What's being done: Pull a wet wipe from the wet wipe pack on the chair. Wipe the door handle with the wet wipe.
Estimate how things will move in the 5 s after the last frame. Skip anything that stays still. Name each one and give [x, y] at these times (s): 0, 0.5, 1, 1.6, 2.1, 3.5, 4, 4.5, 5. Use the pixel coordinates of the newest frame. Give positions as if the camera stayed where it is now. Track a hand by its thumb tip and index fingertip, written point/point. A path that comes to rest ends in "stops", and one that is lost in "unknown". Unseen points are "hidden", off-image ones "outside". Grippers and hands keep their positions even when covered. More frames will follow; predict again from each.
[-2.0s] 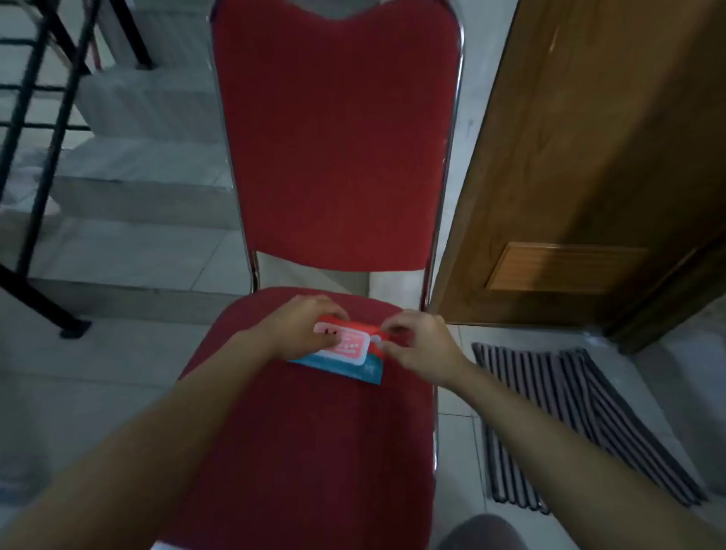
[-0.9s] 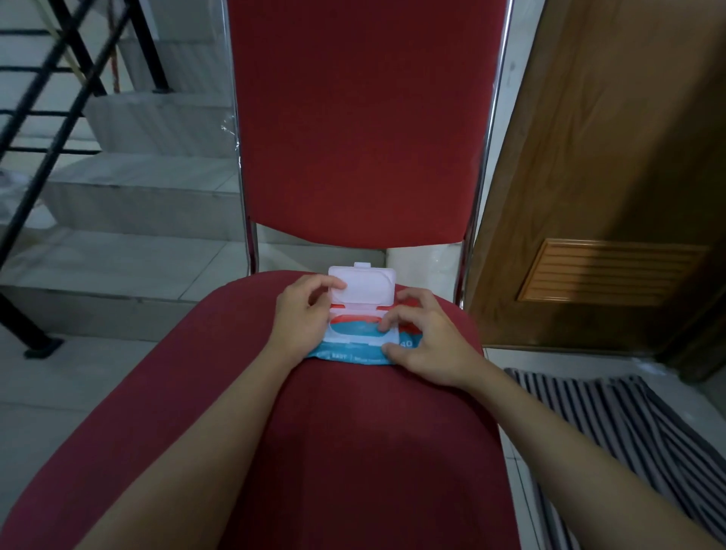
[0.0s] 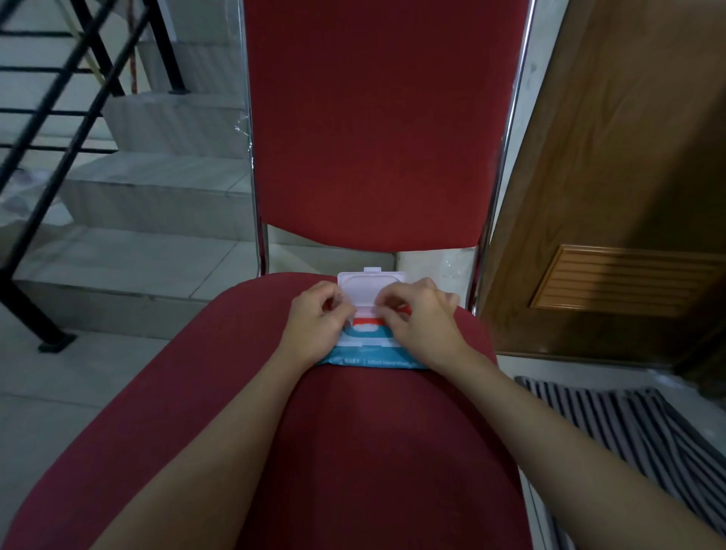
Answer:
blue and red wet wipe pack: [370, 333] [364, 337] [373, 338] [378, 333] [379, 334] [390, 326] [533, 39] hidden hidden
white wet wipe: hidden hidden [368, 321] [386, 292] [453, 280] [446, 315] outside hidden outside
left hand: [348, 309]/[346, 318] [345, 306]/[349, 312] [346, 307]/[350, 314] [348, 309]/[346, 315] [352, 309]/[349, 318] [376, 328]/[381, 288] outside unknown
right hand: [374, 307]/[371, 306] [366, 306]/[367, 311] [363, 312]/[359, 302] [395, 249]/[382, 266] [459, 209]/[440, 217] [412, 257]/[396, 281] outside unknown

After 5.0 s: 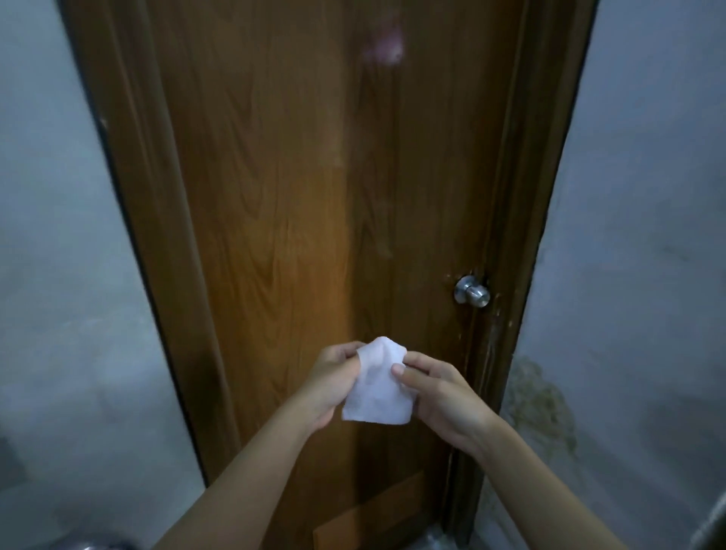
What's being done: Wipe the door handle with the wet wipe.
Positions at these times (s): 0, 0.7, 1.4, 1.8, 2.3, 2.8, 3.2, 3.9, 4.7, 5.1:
white wet wipe: [379, 383] [507, 282] [481, 287] [490, 289] [487, 289] [483, 288] [486, 293] [486, 300] [484, 321] [483, 319]
left hand: [373, 349]/[384, 352] [465, 299]/[465, 294] [483, 299]/[480, 280] stops
right hand: [390, 368]/[378, 361] [512, 270]/[505, 268] [484, 294]/[480, 277] [492, 291]/[486, 280] [492, 295]/[488, 281] [489, 294]/[485, 279] [488, 294]/[483, 285] [489, 293]/[480, 292] [487, 301]/[475, 302] [485, 301]/[474, 304]

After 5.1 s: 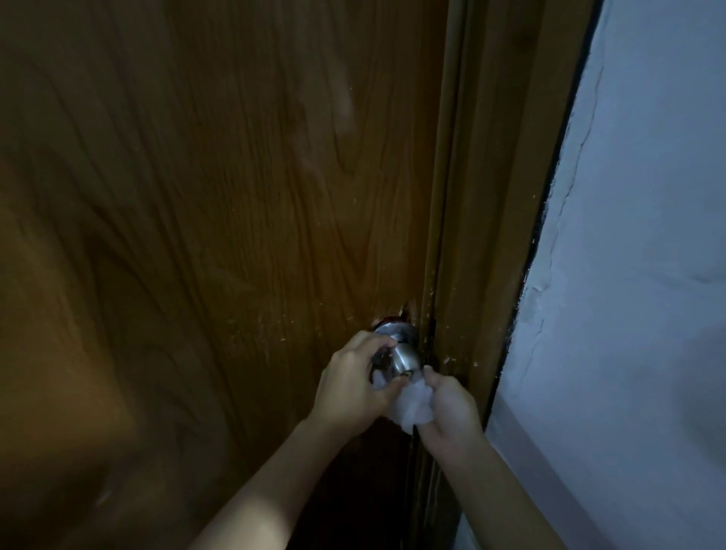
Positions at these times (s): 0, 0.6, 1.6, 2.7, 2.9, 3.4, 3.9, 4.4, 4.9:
white wet wipe: [411, 403] [421, 356] [407, 422] [416, 361] [419, 362] [416, 364] [417, 392] [414, 397] [406, 426]
left hand: [407, 375]/[400, 335] [405, 377]/[400, 336] [407, 377]/[398, 333] [409, 380]/[403, 345] [410, 390]/[407, 353] [412, 367]/[397, 330] [417, 389]/[421, 367] [411, 392]/[422, 371] [415, 413]/[412, 402]
right hand: [418, 370]/[402, 369] [424, 366]/[419, 347] [422, 387]/[407, 376] [459, 393]/[446, 383] [451, 389]/[439, 377] [434, 372]/[424, 341] [434, 381]/[418, 348] [436, 382]/[419, 355] [408, 402]/[403, 388]

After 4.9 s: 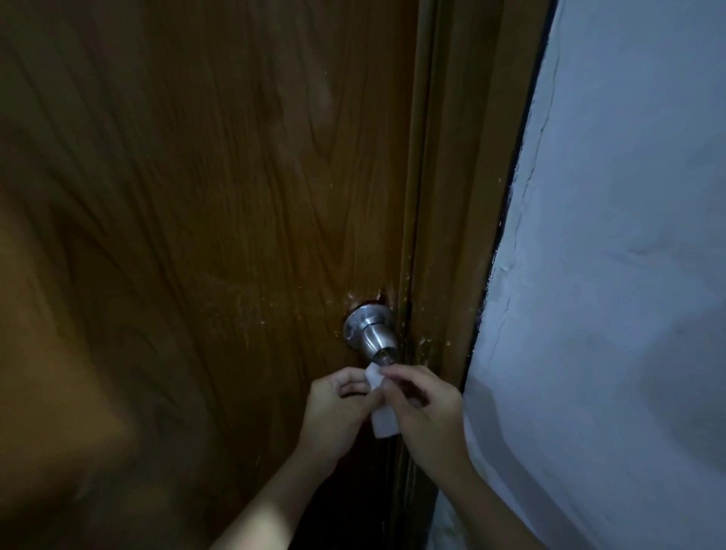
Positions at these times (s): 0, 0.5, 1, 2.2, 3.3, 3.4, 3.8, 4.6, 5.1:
white wet wipe: [381, 403] [371, 309] [377, 312] hidden hidden hidden hidden [399, 329] [354, 343]
left hand: [390, 391]/[387, 381] [376, 344]/[357, 296] [372, 345]/[357, 298] [369, 370]/[360, 301] [348, 358]/[359, 299] [348, 359]/[359, 299] [352, 362]/[358, 301] [352, 362]/[360, 300] [358, 356]/[358, 305]
right hand: [384, 380]/[378, 366] [366, 327]/[361, 302] [366, 335]/[372, 307] [418, 322]/[377, 332] unknown

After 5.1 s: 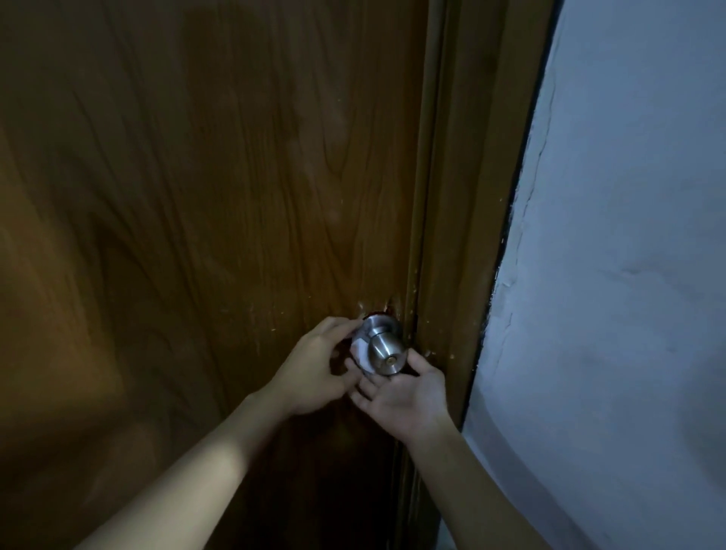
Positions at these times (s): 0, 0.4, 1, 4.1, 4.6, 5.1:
white wet wipe: [360, 353] [359, 348] [358, 340] hidden [357, 369] [383, 345]
left hand: [363, 365]/[365, 316] [358, 345]/[357, 329] [355, 347]/[362, 338] [368, 382]/[338, 341] [347, 356]/[348, 368] [349, 319]/[352, 335]
right hand: [400, 347]/[360, 348] [401, 345]/[365, 349] [385, 332]/[379, 339] unknown

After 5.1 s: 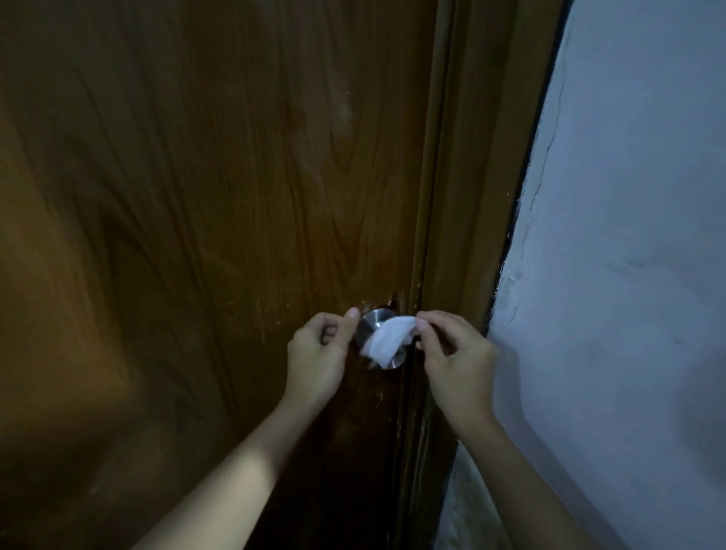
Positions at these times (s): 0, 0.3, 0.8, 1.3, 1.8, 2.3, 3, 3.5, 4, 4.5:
white wet wipe: [388, 339] [403, 347] [399, 341] [396, 335] [388, 303] [385, 350] [387, 359] [362, 353] [377, 343] [387, 287]
left hand: [355, 313]/[357, 329] [400, 345]/[399, 325] [385, 337]/[368, 332] [406, 345]/[394, 319] [341, 297]/[351, 278] [362, 367]/[372, 348] [365, 364]/[370, 359] [344, 335]/[350, 328] [352, 295]/[360, 289] [339, 240]/[345, 228]
right hand: [424, 324]/[420, 308] [416, 329]/[410, 318] [416, 317]/[422, 303] [400, 305]/[406, 289] [438, 297]/[428, 279] [415, 388]/[407, 342] [403, 392]/[397, 381] [419, 360]/[409, 351] [420, 350]/[412, 347] [430, 314]/[425, 309]

